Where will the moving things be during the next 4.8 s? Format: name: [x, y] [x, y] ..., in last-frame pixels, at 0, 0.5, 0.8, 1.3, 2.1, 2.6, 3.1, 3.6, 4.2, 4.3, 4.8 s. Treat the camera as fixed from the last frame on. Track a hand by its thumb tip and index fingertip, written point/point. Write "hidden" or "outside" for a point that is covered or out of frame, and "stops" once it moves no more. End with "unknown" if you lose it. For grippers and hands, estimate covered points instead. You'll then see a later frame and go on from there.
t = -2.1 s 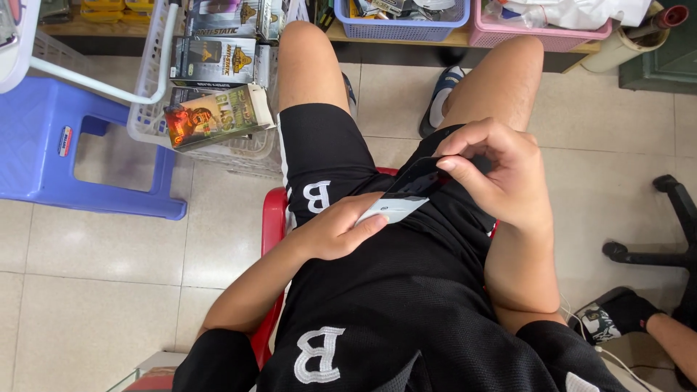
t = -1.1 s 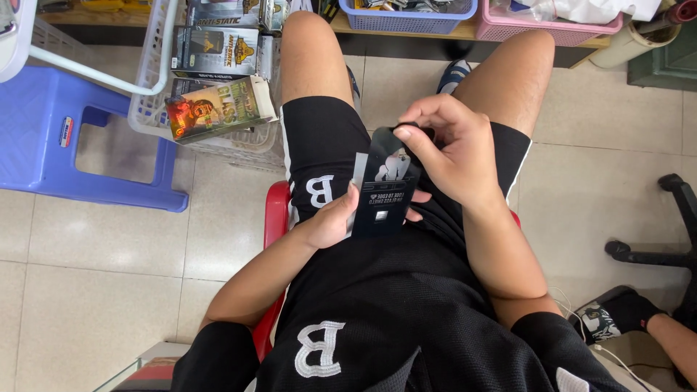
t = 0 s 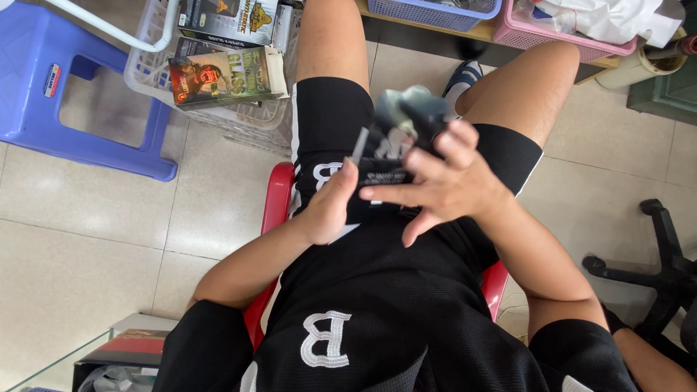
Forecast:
black glass screen protector: [392, 152] [397, 166] [392, 151] [403, 156] [536, 184] [555, 168] [500, 187] [480, 154] [478, 158] [477, 157] [488, 154]
white paper sleeve marked 6P: [348, 223] [348, 239] [352, 232] [355, 205] [377, 195] [380, 185] [376, 171] [382, 180] [389, 190] stops
left hand: [341, 157]/[387, 170] [360, 162]/[415, 174] [347, 156]/[390, 159] [361, 170]/[399, 175] [374, 194]/[377, 188] [365, 176]/[373, 177] [378, 182]/[378, 169] [374, 172]/[374, 163] [375, 177]/[375, 165] [375, 176]/[376, 165] [378, 179]/[374, 171]
right hand: [397, 248]/[368, 197] [476, 146]/[433, 61] [416, 265]/[371, 190] [416, 161]/[426, 140] [557, 180]/[587, 174] [549, 166]/[587, 155] [522, 189]/[573, 176] [494, 156]/[546, 152] [490, 156]/[531, 152] [488, 157]/[528, 153] [500, 151]/[539, 149]

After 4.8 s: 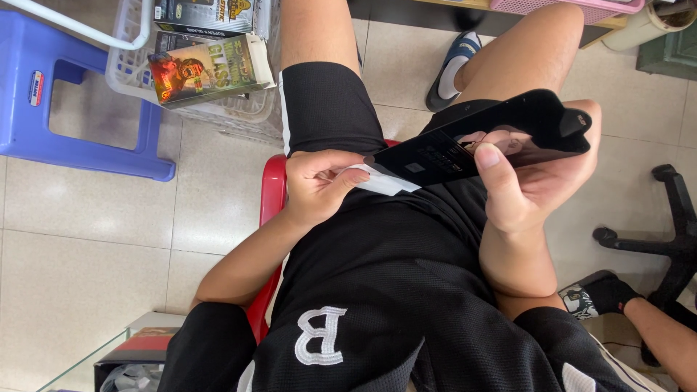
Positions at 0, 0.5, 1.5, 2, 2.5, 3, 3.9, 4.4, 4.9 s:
black glass screen protector: [477, 142] [474, 146] [434, 160] [433, 156] [396, 156] hidden hidden hidden hidden
white paper sleeve marked 6P: [381, 182] [380, 182] [376, 169] [372, 165] [375, 168] [358, 171] [376, 153] [371, 158] [388, 129]
left hand: [366, 173]/[362, 164] [365, 169]/[365, 158] [365, 163]/[364, 155] [376, 168]/[374, 158] [379, 172]/[375, 158] [377, 172]/[373, 160] [374, 164]/[365, 161] [374, 163]/[371, 153] [340, 148]/[337, 118]
right hand: [489, 138]/[533, 133] [487, 146]/[531, 133] [432, 163]/[463, 147] [424, 157]/[454, 139] [423, 158]/[444, 147] [385, 188]/[390, 168] [414, 136]/[414, 128] [395, 155]/[394, 138] [426, 128]/[434, 119]

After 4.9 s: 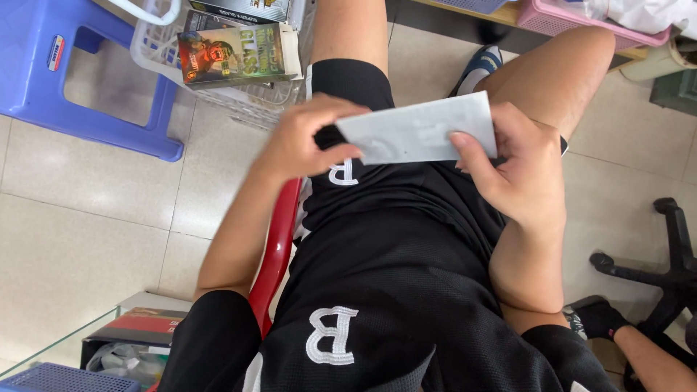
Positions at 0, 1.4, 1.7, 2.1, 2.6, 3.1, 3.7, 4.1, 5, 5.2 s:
white paper sleeve marked 6P: [416, 131] [496, 160] [522, 175] [517, 198] [530, 195] [510, 198] [493, 209] [480, 227] [514, 215] [509, 229]
green King Kong Glass box: [236, 53] [391, 172] [413, 177] [419, 183] [421, 185] [419, 173] [406, 208] [415, 181] stops
left hand: [364, 146]/[363, 115] [402, 203]/[379, 142] [422, 215]/[416, 161] [427, 224]/[417, 175] [417, 219]/[413, 175] [407, 208]/[425, 141] [390, 234]/[422, 202] [385, 215]/[386, 200] [382, 209]/[394, 187] [384, 212]/[394, 195]
right hand: [458, 133]/[467, 125] [545, 186]/[618, 157] [571, 188]/[610, 160] [563, 205]/[579, 163] [578, 202]/[594, 157] [553, 198]/[564, 158] [536, 214]/[573, 163] [510, 252]/[529, 218] [571, 206]/[571, 207] [557, 214]/[559, 216]

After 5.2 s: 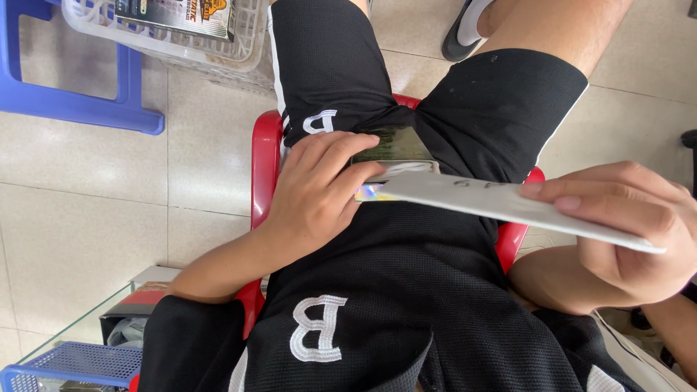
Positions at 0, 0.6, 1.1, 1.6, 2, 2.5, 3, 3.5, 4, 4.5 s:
white paper sleeve marked 6P: [506, 204] [423, 177] [391, 167] hidden hidden hidden hidden hidden hidden hidden
green King Kong Glass box: [394, 156] [397, 153] [395, 154] [411, 160] [420, 152] [403, 142] stops
left hand: [364, 187]/[373, 168] [378, 175]/[360, 177] [375, 176]/[361, 174] [382, 178]/[386, 166] [390, 176]/[385, 157] [386, 175]/[376, 161] [392, 184]/[377, 165] [392, 184]/[386, 164] [393, 185]/[386, 164] [393, 181]/[396, 161]
right hand: [567, 184]/[568, 188] [487, 215]/[458, 172] [425, 179]/[407, 162] [415, 162]/[404, 121] [443, 157]/[443, 139] [421, 173]/[434, 164] [410, 192]/[437, 174] [412, 186]/[435, 166] [408, 182]/[437, 163] [409, 178]/[431, 151]

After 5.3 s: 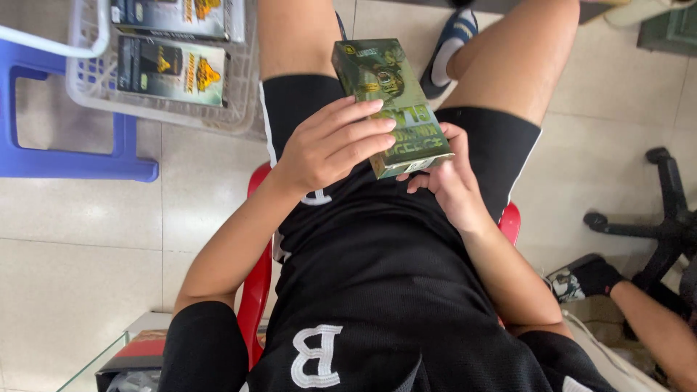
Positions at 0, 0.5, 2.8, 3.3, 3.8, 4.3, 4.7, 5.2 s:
green King Kong Glass box: [392, 107] outside hidden hidden hidden hidden hidden hidden
silver anti-static glass box: [171, 71] [171, 71] [171, 71] [171, 71] [171, 71] [162, 78] [270, 189] [319, 196]
left hand: [378, 141]/[390, 134] outside outside [369, 63]/[362, 62] [377, 138]/[377, 138] [290, 188]/[295, 192] [217, 181]/[246, 123] [305, 174]/[313, 163]
right hand: [451, 162]/[434, 126] outside unknown

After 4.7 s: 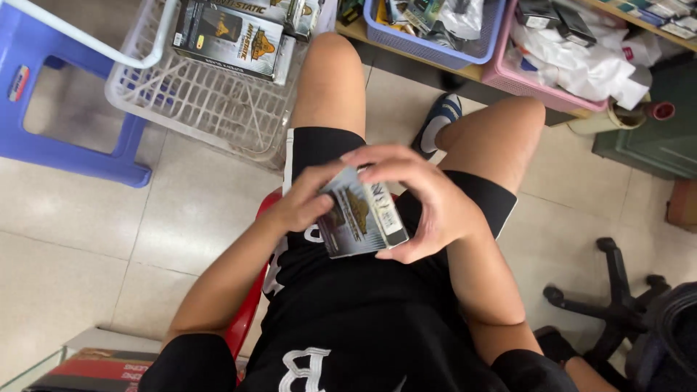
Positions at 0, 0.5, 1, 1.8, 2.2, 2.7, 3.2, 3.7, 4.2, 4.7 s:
silver anti-static glass box: [362, 212] [370, 223] [373, 233] [372, 243] [393, 212] [384, 232] [325, 247] [310, 175] [333, 205] [340, 205]
plain white paper sleeve: hidden hidden hidden hidden hidden hidden [413, 225] [461, 195] [420, 243] [407, 278]
left hand: [326, 200]/[340, 162] [361, 206]/[364, 199] [374, 221]/[365, 210] [373, 233]/[372, 221] [326, 243]/[363, 161] [394, 296]/[385, 199] [300, 322]/[300, 196] [234, 165]/[288, 123] [341, 185]/[333, 148] [402, 318]/[424, 250]
right hand: [383, 251]/[368, 171] [400, 239]/[393, 202] [429, 244]/[410, 210] [417, 254]/[420, 238] [434, 208]/[437, 177] [457, 200]/[423, 177] [425, 229]/[411, 208] [484, 210]/[470, 188] [443, 255]/[443, 243] [415, 280]/[418, 262]

